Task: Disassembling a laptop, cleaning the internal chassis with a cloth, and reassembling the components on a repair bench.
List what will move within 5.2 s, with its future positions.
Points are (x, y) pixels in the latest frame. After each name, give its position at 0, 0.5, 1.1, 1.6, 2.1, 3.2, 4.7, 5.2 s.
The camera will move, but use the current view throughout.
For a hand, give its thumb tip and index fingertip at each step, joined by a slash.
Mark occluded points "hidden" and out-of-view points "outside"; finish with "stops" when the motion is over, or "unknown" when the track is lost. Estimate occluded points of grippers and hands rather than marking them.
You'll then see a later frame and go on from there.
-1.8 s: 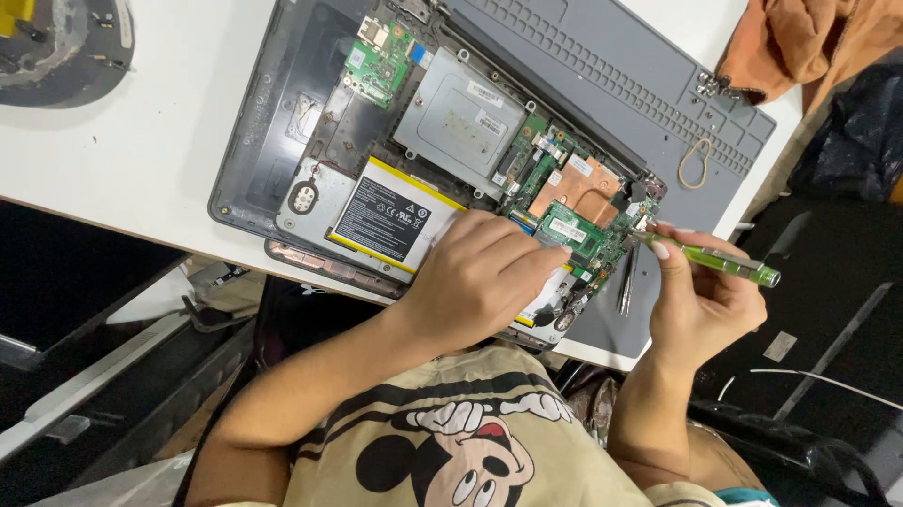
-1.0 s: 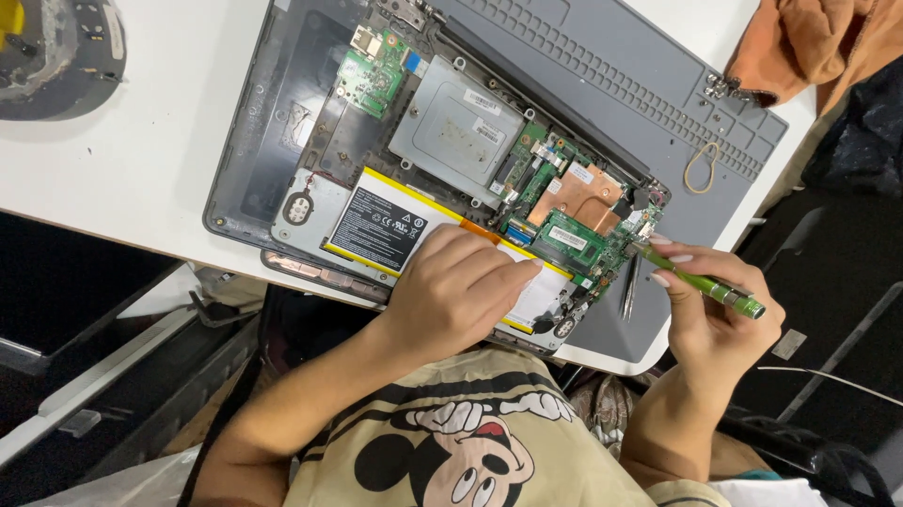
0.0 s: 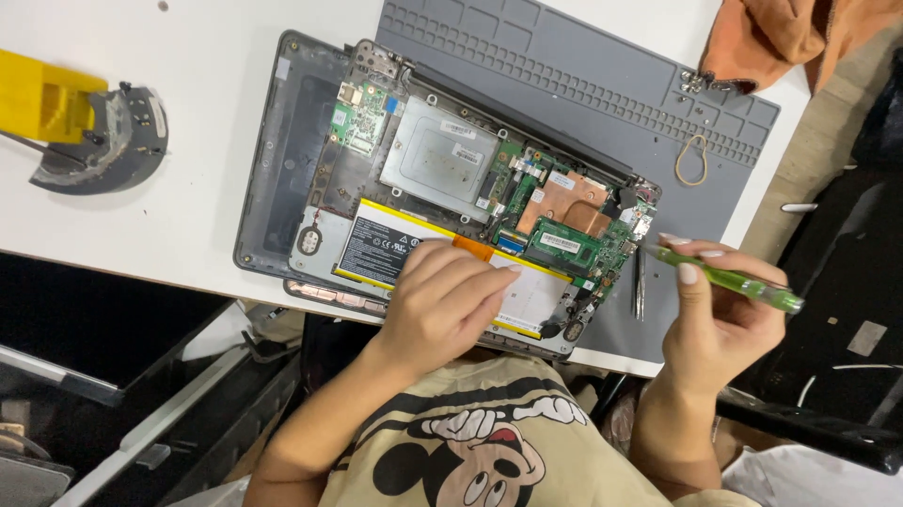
green screwdriver: (727, 279) (693, 271) (696, 268) (729, 266) (765, 258) (758, 257) (743, 251) (749, 255)
opened laptop body with battery, boards and screen: (468, 204) (489, 213) (484, 227) (488, 234) (486, 241) stops
left hand: (503, 279)/(516, 278) (318, 198)/(264, 161) (316, 233)/(302, 217) (354, 247)/(346, 228) (540, 303)/(539, 236) (502, 267)/(504, 249) (487, 269)/(486, 272) (549, 284)/(556, 222)
right hand: (687, 263)/(714, 264) (674, 270)/(655, 272) (671, 266)/(655, 270) (710, 263)/(694, 265) (750, 250)/(727, 248) (742, 245)/(726, 246) (780, 239)/(715, 231) (781, 245)/(715, 238)

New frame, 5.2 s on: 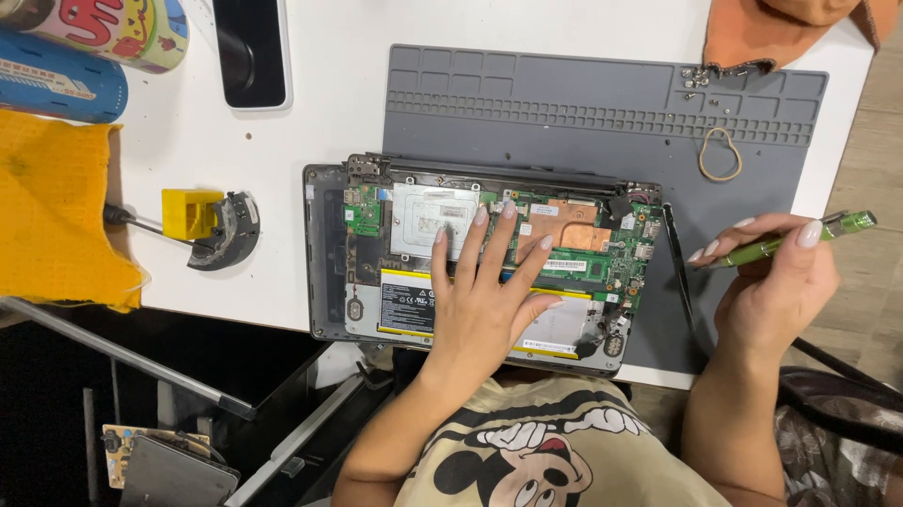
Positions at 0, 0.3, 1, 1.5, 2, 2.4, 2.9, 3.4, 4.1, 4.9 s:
green screwdriver: (783, 244) (780, 243) (764, 250) (766, 251) (771, 253) (772, 253) (775, 251) (753, 261) (768, 222) (722, 226)
left hand: (562, 298)/(547, 238) (520, 293)/(517, 281) (486, 274)/(484, 273) (494, 268)/(491, 260) (532, 270)/(523, 239) (537, 257)/(518, 241) (491, 261)/(494, 248) (457, 282)/(465, 277) (434, 293)/(439, 291) (333, 285)/(311, 262)
right hand: (812, 228)/(745, 229) (809, 226)/(740, 232) (812, 233)/(739, 247) (811, 233)/(738, 249) (812, 233)/(733, 250) (813, 234)/(735, 251) (816, 237)/(736, 250) (808, 227)/(744, 243) (755, 200)/(735, 208) (715, 219)/(735, 203)

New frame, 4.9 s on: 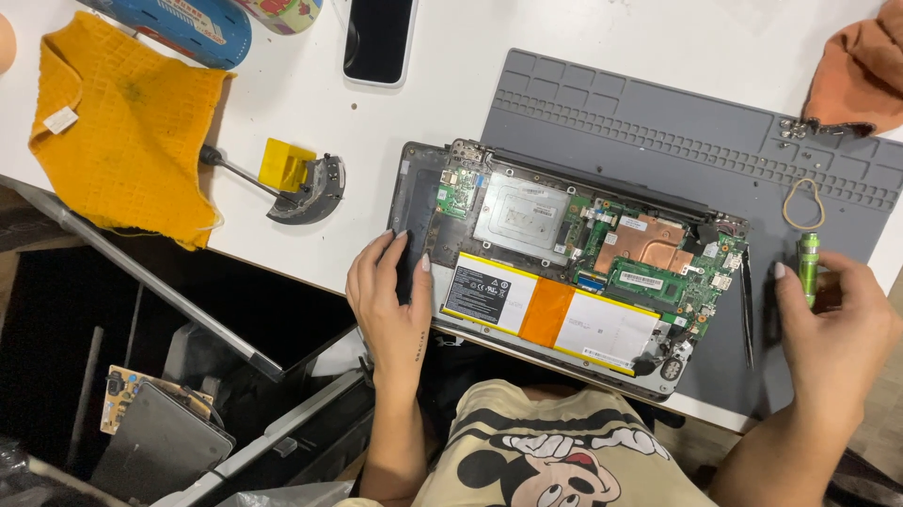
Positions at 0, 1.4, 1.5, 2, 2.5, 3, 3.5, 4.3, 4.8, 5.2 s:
green screwdriver: (808, 273) (792, 265) (787, 267) (779, 268) (772, 265) (776, 274) stops
left hand: (421, 262)/(404, 237) (432, 271)/(428, 254) (436, 272)/(432, 253) (438, 272)/(434, 251) (434, 275)/(434, 261) (436, 278)/(433, 256) (431, 278)/(439, 261) (429, 282)/(437, 267) (420, 284)/(427, 274) (420, 293)/(423, 288)
right hand: (786, 270)/(809, 258) (777, 273)/(800, 258) (774, 277)/(792, 257) (764, 282)/(778, 264) (763, 278)/(776, 256) (749, 286)/(750, 289) (692, 291)/(718, 322) (701, 285)/(741, 329) (713, 296)/(737, 320) (729, 306)/(745, 342)

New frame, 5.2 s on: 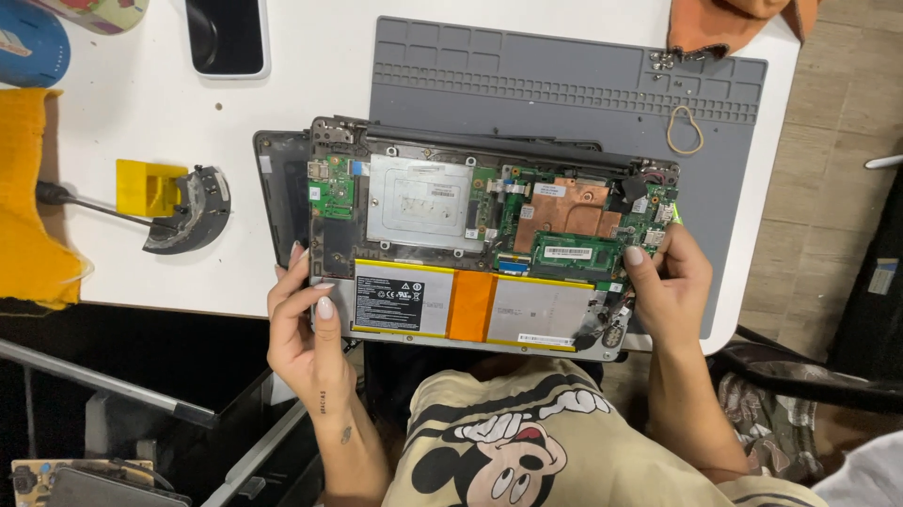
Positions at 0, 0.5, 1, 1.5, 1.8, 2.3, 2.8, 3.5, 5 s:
opened laptop body with battery, boards and screen: (487, 239) (497, 249) (517, 249) (602, 222) (679, 186) (790, 243) (828, 244) outside outside
dark gray laptop lid cover: (285, 190) (285, 190) (285, 190) (285, 190) (285, 190) (414, 245) (375, 233) (440, 64) outside
copper-lined laptop bottom cover: hidden hidden hidden hidden (486, 310) (486, 310) (486, 310) (486, 310) (445, 243)
left hand: (327, 300)/(331, 294) (325, 299)/(331, 291) (347, 301)/(355, 285) (387, 310)/(399, 277) (278, 263)/(242, 246) (334, 276)/(303, 301) (266, 271)/(263, 309) (303, 78)/(298, 128) (366, 191)/(333, 209)
right hand: (635, 243)/(655, 273) (630, 253)/(660, 278) (659, 241)/(658, 208) (745, 238)/(710, 200) (804, 289)/(758, 186) (863, 250)/(828, 219) (817, 251)/(822, 207) (777, 262)/(776, 227) (737, 259)/(727, 234)

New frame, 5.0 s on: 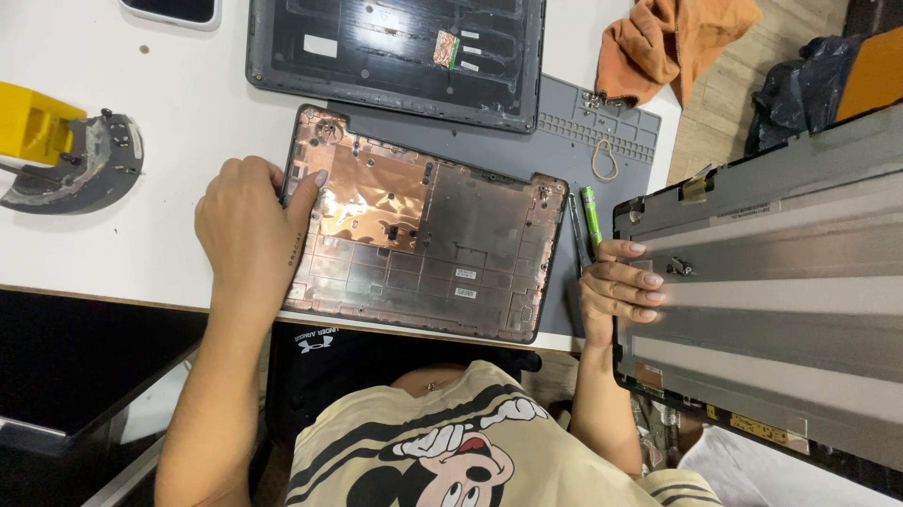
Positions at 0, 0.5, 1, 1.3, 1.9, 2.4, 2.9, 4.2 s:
opened laptop body with battery, boards and screen: (776, 289) (750, 291) (765, 275) (738, 250) (657, 264) (555, 263) (553, 254) (393, 121)
copper-lined laptop bottom cover: (420, 228) (414, 226) (403, 69) (414, 67) (453, 56) stops
left hand: (317, 178)/(276, 193) (281, 170)/(275, 182) (232, 2)/(230, 35) outside/(253, 29) (489, 264)/(508, 158) (455, 273)/(482, 214) (443, 260)/(461, 223) (365, 215)/(344, 186)
right hand: (650, 270)/(643, 249) (651, 272)/(646, 251) (628, 273)/(633, 259) (603, 261)/(607, 255) (496, 275)/(494, 272) (485, 272)/(464, 277) (498, 265)/(451, 266) (557, 232)/(503, 263)

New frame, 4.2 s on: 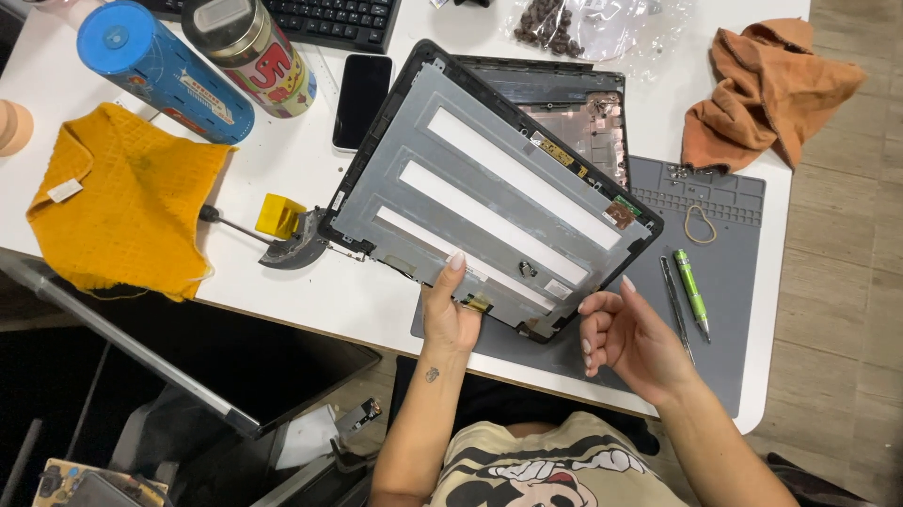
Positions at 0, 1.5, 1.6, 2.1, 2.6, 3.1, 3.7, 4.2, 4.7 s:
opened laptop body with battery, boards and screen: (490, 197) (474, 251) (474, 251) (472, 253) (471, 249) (470, 252) (475, 253) (468, 249) (480, 238)
small metal part: (528, 269) (516, 291) (516, 291) (565, 288) (634, 283) (662, 269) (694, 253) stops
left hand: (465, 269)/(452, 247) (456, 295)/(449, 290) (456, 294)/(449, 289) (457, 298)/(450, 293) (454, 293)/(449, 289) (453, 301)/(456, 300) (453, 298)/(458, 295) (450, 298)/(455, 288) (441, 302)/(446, 308)
right hand: (632, 283)/(581, 311) (521, 294)/(517, 286) (521, 293)/(517, 287) (572, 283)/(559, 284) (643, 282)/(623, 277) (722, 255)/(715, 247) (711, 255)/(701, 244) (757, 247)/(741, 263) (700, 295)/(626, 373)

